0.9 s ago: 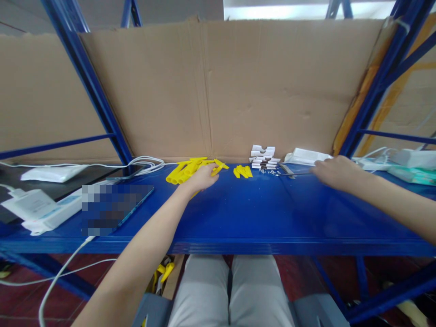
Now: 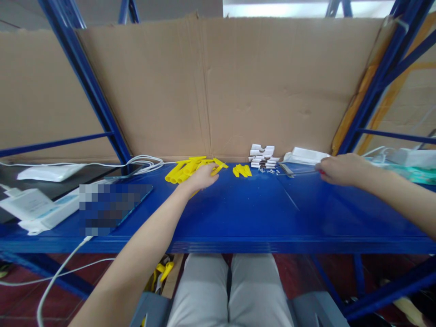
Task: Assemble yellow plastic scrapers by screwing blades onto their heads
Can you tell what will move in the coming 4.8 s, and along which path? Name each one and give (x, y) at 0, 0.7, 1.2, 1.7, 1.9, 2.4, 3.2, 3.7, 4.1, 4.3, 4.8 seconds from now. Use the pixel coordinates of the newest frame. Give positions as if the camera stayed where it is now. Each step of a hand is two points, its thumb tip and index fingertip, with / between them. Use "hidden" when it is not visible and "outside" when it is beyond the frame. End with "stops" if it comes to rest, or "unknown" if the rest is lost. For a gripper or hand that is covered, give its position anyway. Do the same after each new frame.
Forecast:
yellow plastic scraper: (201, 183) (202, 192) (202, 192) (202, 192) (202, 192) (202, 192) (204, 189) (204, 189) (205, 186) (216, 186) (253, 182)
red-handled screwdriver: (316, 172) (318, 175) (320, 176) (324, 175) (329, 172) (328, 178) (272, 175) (271, 190) stops
left hand: (217, 175)/(220, 167) (218, 185)/(220, 177) (280, 183)/(280, 178) (280, 178)/(281, 176) (280, 178)/(281, 176) (227, 176)/(229, 164) (219, 187)/(220, 180) (220, 181)/(222, 177) (224, 177)/(221, 174) (230, 175)/(226, 171) (265, 168)/(269, 166)
right hand: (321, 171)/(321, 172) (324, 175)/(321, 177) (322, 177)/(317, 179) (326, 176)/(325, 181) (331, 176)/(329, 181) (325, 180)/(328, 184) (273, 180)/(274, 183) (272, 195)/(274, 194) (267, 193)/(270, 193) (260, 175)/(264, 178) (271, 156)/(260, 157)

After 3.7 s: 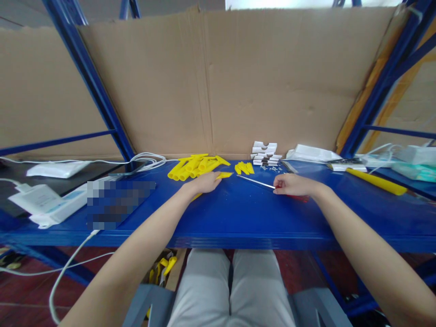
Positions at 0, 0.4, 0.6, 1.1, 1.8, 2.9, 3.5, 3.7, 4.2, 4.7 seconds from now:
yellow plastic scraper: (206, 186) (207, 182) (217, 183) (255, 179) (249, 181) (246, 184) stops
left hand: (222, 178)/(224, 174) (225, 174)/(223, 171) (232, 172)/(228, 168) (267, 165)/(271, 164) (261, 161)/(261, 168) (259, 164)/(259, 171) stops
right hand: (274, 192)/(276, 191) (269, 190)/(272, 190) (262, 172)/(266, 176) (273, 153)/(262, 154) (263, 161)/(263, 156) (261, 161)/(260, 158) (261, 160)/(261, 157) (260, 160)/(262, 158) (259, 158)/(261, 159) (260, 155)/(264, 159)

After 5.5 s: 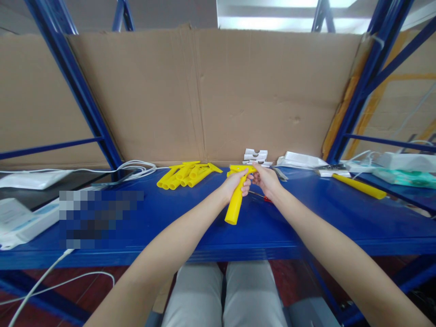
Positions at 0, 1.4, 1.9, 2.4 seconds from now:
yellow plastic scraper: (237, 193) (201, 183) (197, 181) (197, 187)
red-handled screwdriver: (264, 198) (264, 198) (261, 191) (255, 185)
left hand: (248, 169)/(252, 177) (214, 174)/(213, 163) (208, 180)/(209, 169) (213, 179)/(212, 168)
right hand: (251, 161)/(256, 171) (258, 189)/(266, 193) (259, 196)/(267, 194) (257, 190)/(262, 190)

